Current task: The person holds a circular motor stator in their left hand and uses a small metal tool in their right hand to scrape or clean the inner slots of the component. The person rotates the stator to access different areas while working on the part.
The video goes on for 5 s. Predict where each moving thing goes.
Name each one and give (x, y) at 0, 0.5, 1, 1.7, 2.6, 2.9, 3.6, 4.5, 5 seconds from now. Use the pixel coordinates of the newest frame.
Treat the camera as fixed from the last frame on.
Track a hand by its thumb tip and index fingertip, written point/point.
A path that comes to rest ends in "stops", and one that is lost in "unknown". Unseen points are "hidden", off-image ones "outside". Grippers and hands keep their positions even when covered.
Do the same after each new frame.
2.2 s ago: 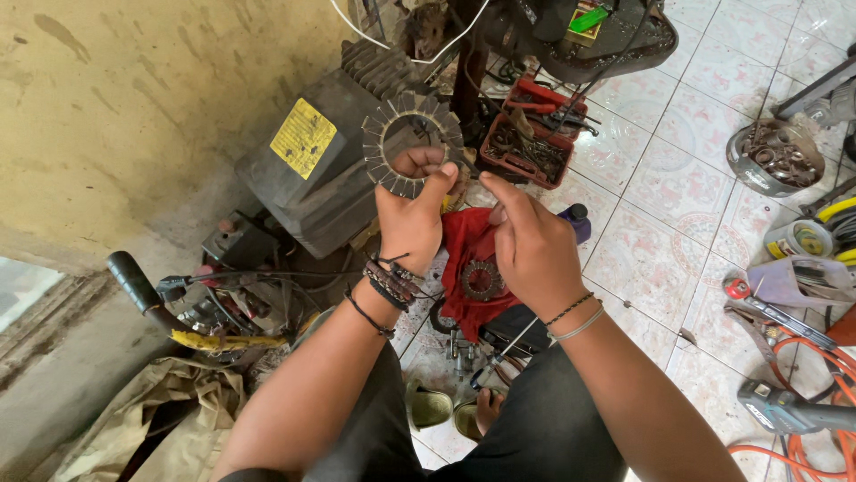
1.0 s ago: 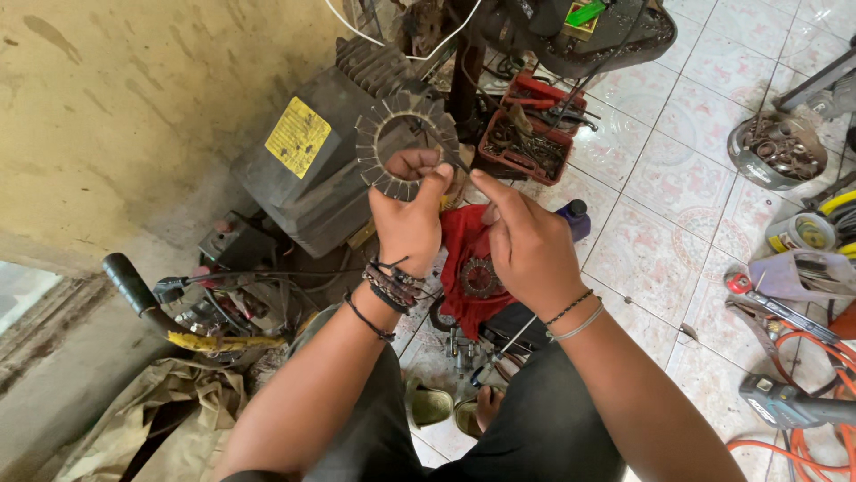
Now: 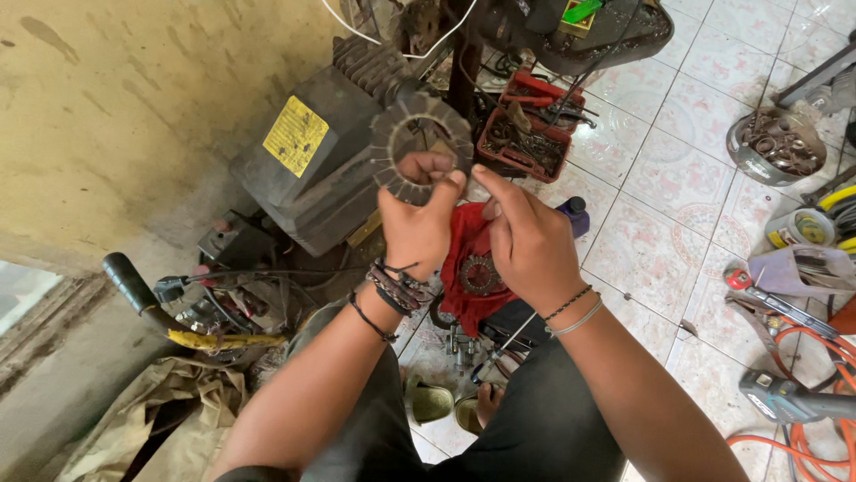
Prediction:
slotted metal ring (stator): (421, 150) (377, 131) (403, 134) (403, 133) (398, 138) (400, 139) (404, 142) (389, 133) (400, 141)
left hand: (456, 170)/(453, 167) (412, 149)/(410, 146) (429, 153)/(404, 146) (426, 157)/(425, 156) (430, 159)/(428, 153) (432, 162)/(430, 160) (425, 179)/(424, 177) (420, 156)/(412, 154) (438, 159)/(434, 153)

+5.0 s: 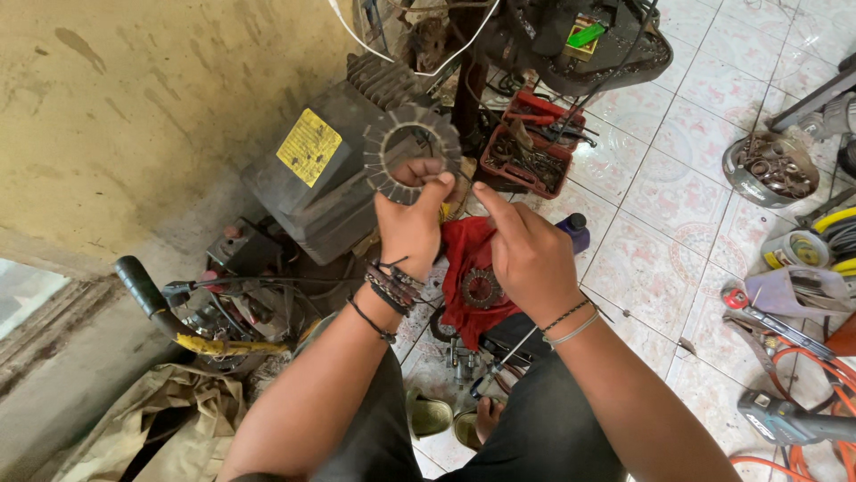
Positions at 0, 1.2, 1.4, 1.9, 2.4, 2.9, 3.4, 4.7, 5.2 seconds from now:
slotted metal ring (stator): (412, 155) (383, 147) (383, 148) (383, 147) (418, 159) (381, 148) (386, 145) (413, 156) (391, 149)
left hand: (448, 174)/(444, 168) (419, 166)/(412, 164) (419, 168)/(403, 160) (418, 166)/(412, 157) (450, 182)/(446, 178) (415, 162)/(413, 164) (422, 164)/(397, 158) (441, 178)/(440, 176) (429, 164)/(400, 165)

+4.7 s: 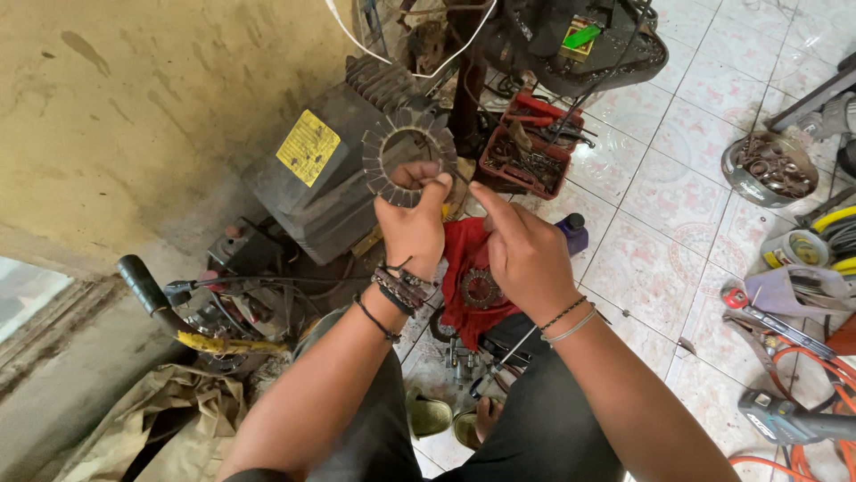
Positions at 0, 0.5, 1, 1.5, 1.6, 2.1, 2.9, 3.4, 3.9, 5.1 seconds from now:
slotted metal ring (stator): (409, 157) (388, 150) (393, 153) (420, 162) (414, 161) (340, 139) (379, 146) (395, 154) (350, 140) (386, 149)
left hand: (437, 179)/(436, 177) (425, 165)/(397, 167) (427, 172)/(397, 168) (457, 183)/(452, 178) (447, 180)/(443, 175) (379, 153)/(380, 148) (412, 162)/(412, 162) (429, 173)/(425, 170) (391, 158)/(388, 156) (415, 169)/(407, 167)
right hand: (500, 219)/(473, 185) (507, 220)/(478, 192) (506, 225)/(478, 196) (501, 219)/(473, 185) (503, 219)/(475, 185) (501, 229)/(473, 206) (502, 225)/(474, 200) (502, 224)/(474, 192) (513, 229)/(482, 202) (501, 227)/(474, 196)

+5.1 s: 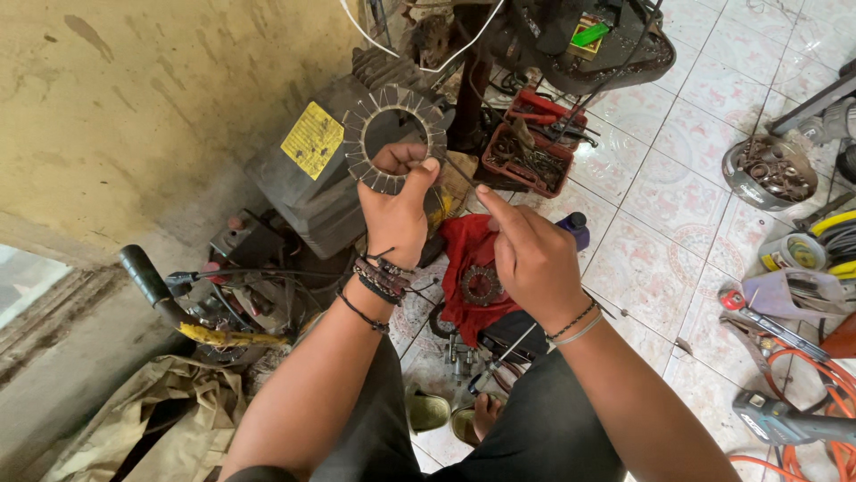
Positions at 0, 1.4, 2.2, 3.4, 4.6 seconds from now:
slotted metal ring (stator): (395, 141) (385, 136) (366, 129) (408, 135) (419, 147)
left hand: (424, 161)/(415, 159) (422, 155)/(419, 150) (401, 147)/(403, 146) (436, 159)/(433, 158) (448, 170)/(444, 169)

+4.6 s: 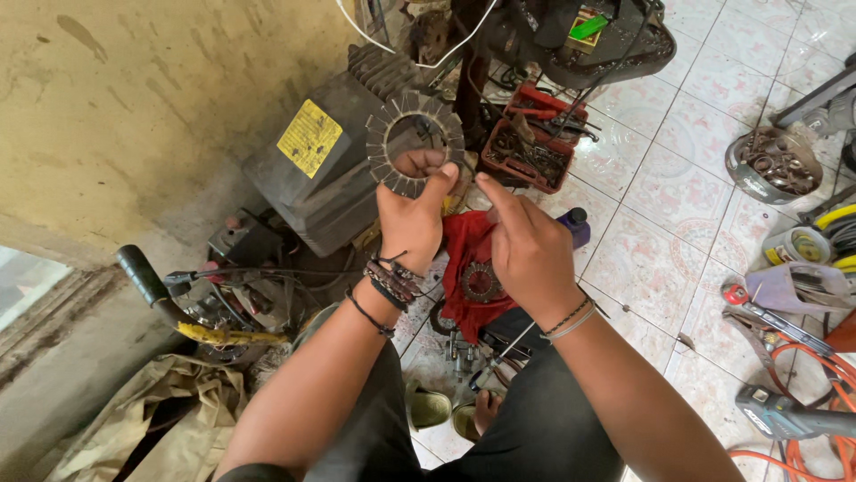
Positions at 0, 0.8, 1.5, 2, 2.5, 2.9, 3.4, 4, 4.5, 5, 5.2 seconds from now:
slotted metal ring (stator): (415, 145) (406, 135) (416, 137) (438, 150) (371, 120) (443, 142) (481, 164) (490, 152) (470, 192) (459, 183) (475, 195)
thin dark hacksaw blade: (468, 167) (485, 152) (471, 165) (475, 165) (476, 166) (515, 153) (542, 166) (541, 163) (522, 174) (513, 169) (533, 166)
left hand: (444, 167)/(441, 166) (428, 158)/(428, 155) (437, 155)/(446, 153) (455, 170)/(461, 175) (387, 142)/(405, 147) (436, 169)/(438, 176) (476, 188)/(475, 193) (477, 195)/(469, 211) (480, 197)/(465, 126) (429, 168)/(431, 158) (437, 170)/(435, 168)
right hand: (508, 212)/(481, 177) (521, 206)/(502, 170) (512, 209)/(486, 178) (504, 203)/(477, 165) (517, 211)/(489, 178) (518, 197)/(520, 150) (513, 191)/(517, 208) (513, 186)/(513, 202) (503, 203)/(517, 220) (493, 195)/(492, 209) (512, 190)/(508, 202)

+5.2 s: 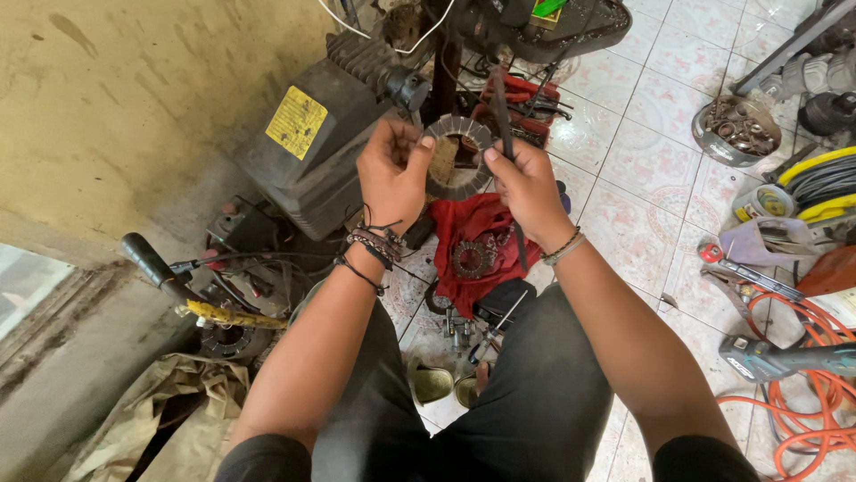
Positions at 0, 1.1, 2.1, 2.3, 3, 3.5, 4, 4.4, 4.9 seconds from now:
slotted metal ring (stator): (455, 158) (426, 168) (412, 154) stops
thin dark hacksaw blade: (504, 126) (463, 131) (428, 141) stops
left hand: (418, 137)/(415, 135) (415, 139)/(420, 146) (393, 129)/(399, 129) (396, 130)/(396, 129) (397, 131)/(391, 129) (397, 131)/(396, 130) (397, 131)/(388, 125) (398, 134)/(389, 128) (399, 134)/(400, 130)
right hand: (488, 150)/(485, 161) (488, 165)/(469, 130) (476, 192)/(433, 149) (477, 193)/(434, 148) (476, 195)/(432, 151) stops

